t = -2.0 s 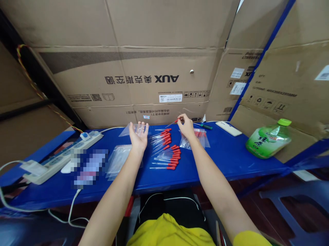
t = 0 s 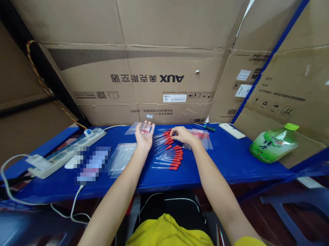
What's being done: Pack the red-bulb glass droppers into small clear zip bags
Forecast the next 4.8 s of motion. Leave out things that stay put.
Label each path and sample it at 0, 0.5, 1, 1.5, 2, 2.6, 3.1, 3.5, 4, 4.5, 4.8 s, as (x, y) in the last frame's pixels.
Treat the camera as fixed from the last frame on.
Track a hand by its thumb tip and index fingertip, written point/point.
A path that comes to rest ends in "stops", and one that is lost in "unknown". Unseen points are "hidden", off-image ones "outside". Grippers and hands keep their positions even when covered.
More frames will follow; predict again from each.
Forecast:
small clear zip bag: (139, 129) (135, 129) (146, 128) (139, 129) (138, 129) (135, 129) (147, 128) (148, 128) (142, 129) stops
red-bulb glass dropper: (164, 135) (162, 125) (151, 130) hidden hidden hidden hidden hidden hidden hidden hidden
red-bulb glass dropper: hidden hidden hidden (162, 136) (164, 138) (158, 128) (152, 130) (150, 130) hidden hidden hidden
left hand: (142, 123)/(142, 124) (136, 123)/(136, 124) (151, 123)/(151, 123) (142, 124)/(141, 125) (140, 124)/(140, 124) (134, 124)/(135, 124) (151, 124)/(151, 123) (152, 125)/(151, 124) (145, 125)/(145, 125) stops
right hand: (172, 138)/(171, 137) (167, 125)/(169, 124) (154, 134)/(152, 131) (171, 132)/(168, 132) (171, 140)/(171, 139) (164, 129)/(165, 128) (159, 132)/(156, 130) (160, 130)/(162, 132) (172, 147)/(170, 146) (177, 145)/(173, 143) (176, 143)/(173, 142)

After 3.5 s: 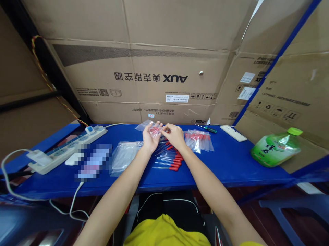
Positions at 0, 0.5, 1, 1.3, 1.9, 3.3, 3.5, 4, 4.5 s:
small clear zip bag: (149, 128) (144, 128) (143, 129) (143, 129) (140, 128) (149, 127) (145, 128) (142, 128) (137, 128)
red-bulb glass dropper: hidden (164, 146) (166, 145) (166, 143) (160, 129) (152, 130) (148, 130) hidden hidden
red-bulb glass dropper: hidden hidden hidden hidden hidden hidden hidden (163, 151) (164, 128)
left hand: (153, 124)/(153, 123) (147, 124)/(147, 124) (146, 124)/(146, 124) (146, 124)/(146, 124) (141, 124)/(141, 124) (154, 128)/(152, 124) (151, 127)/(147, 123) (148, 127)/(143, 122) (140, 125)/(138, 123)
right hand: (161, 130)/(163, 132) (173, 148)/(171, 146) (177, 145)/(174, 143) (177, 144)/(173, 143) (167, 128)/(166, 128) (158, 133)/(155, 132) (162, 132)/(159, 132) (169, 150)/(169, 148) (170, 126)/(170, 127)

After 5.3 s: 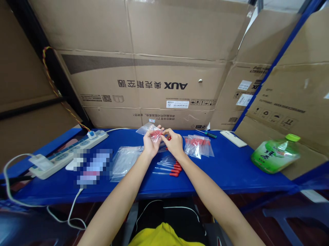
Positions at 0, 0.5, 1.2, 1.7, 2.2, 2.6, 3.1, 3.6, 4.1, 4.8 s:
small clear zip bag: (151, 131) (155, 132) (159, 131) (174, 135) (168, 138) (165, 139) stops
left hand: (154, 131)/(156, 125) (160, 133)/(164, 128) (155, 126)/(164, 127) (166, 128)/(164, 126) (163, 127)/(163, 130) (163, 127)/(163, 130) (166, 129)/(165, 131) (167, 130)/(166, 132) (167, 130)/(166, 131) (165, 128)/(164, 131)
right hand: (162, 135)/(162, 135) (165, 132)/(169, 133) (168, 130)/(169, 131) (181, 122)/(184, 122) (174, 126)/(177, 124) (168, 130)/(168, 129) (167, 132)/(168, 134) stops

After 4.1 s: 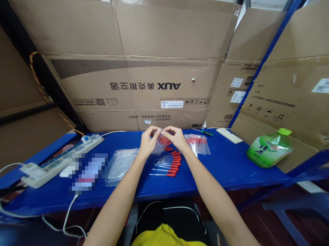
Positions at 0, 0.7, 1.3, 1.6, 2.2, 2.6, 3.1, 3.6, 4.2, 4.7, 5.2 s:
small clear zip bag: (161, 141) (161, 140) (162, 142) (162, 141) (161, 140) (161, 141) (160, 140) (162, 139) (166, 140) (200, 144) (210, 149)
left hand: (161, 130)/(161, 132) (160, 129)/(159, 132) (162, 131)/(162, 133) (159, 129)/(159, 132) (160, 129)/(158, 132) (162, 131)/(162, 132) (159, 129)/(159, 129) (157, 127)/(156, 132) (159, 129)/(161, 131) (158, 133)/(160, 136) (135, 156)/(133, 149)
right hand: (162, 133)/(163, 134) (163, 133)/(163, 134) (162, 133)/(164, 135) (162, 133)/(162, 134) (163, 132)/(163, 133) (163, 132)/(163, 133) (164, 130)/(164, 132) (167, 128)/(167, 131) (170, 125)/(170, 128) (205, 133)/(205, 133) (203, 132)/(202, 128)

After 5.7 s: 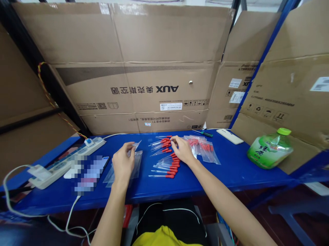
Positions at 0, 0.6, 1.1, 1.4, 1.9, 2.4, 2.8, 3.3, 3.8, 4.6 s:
small clear zip bag: (128, 154) (128, 158) (131, 158) (153, 136) (175, 134) (169, 135) (172, 136) (172, 138) (171, 138) (166, 135)
left hand: (135, 147)/(135, 143) (138, 155)/(140, 156) (134, 154)/(136, 146) (158, 139)/(159, 130) (173, 137)/(172, 135) (164, 135)/(164, 138) (165, 135)/(165, 140) (165, 136)/(165, 140) (168, 139)/(168, 141) (166, 136)/(167, 139)
right hand: (172, 142)/(170, 141) (171, 142)/(168, 142) (171, 143)/(168, 143) (171, 141)/(168, 140) (172, 138)/(173, 141) (166, 138)/(165, 139) (166, 139)/(167, 141) (165, 141)/(166, 143) (166, 143)/(168, 145) (168, 138)/(170, 142)

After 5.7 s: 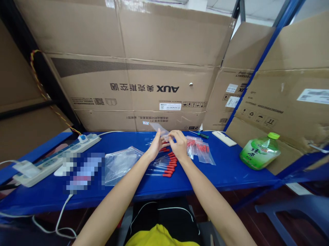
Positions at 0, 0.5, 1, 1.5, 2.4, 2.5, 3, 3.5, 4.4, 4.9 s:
small clear zip bag: (160, 131) (146, 134) (141, 135) (147, 134) (153, 134) (153, 134) (142, 136) (138, 135) (151, 135) (143, 137)
red-bulb glass dropper: hidden (161, 152) (165, 153) (160, 139) (158, 137) (156, 137) (144, 137) (140, 135) hidden hidden
red-bulb glass dropper: hidden hidden hidden hidden hidden hidden (161, 151) (164, 135) (155, 138) (146, 138)
left hand: (160, 128)/(169, 134) (148, 128)/(152, 130) (136, 130)/(144, 131) (146, 130)/(151, 130) (157, 133)/(160, 131) (156, 132)/(159, 131) (141, 132)/(144, 131) (136, 131)/(140, 129) (156, 132)/(158, 131) (145, 132)/(146, 132)
right hand: (171, 137)/(168, 137) (166, 142)/(164, 140) (171, 151)/(172, 151) (164, 141)/(166, 139) (163, 140)/(163, 141) (162, 139)/(163, 142) (168, 151)/(168, 151) (170, 137)/(173, 136) (161, 141)/(162, 143) (166, 146)/(168, 148)

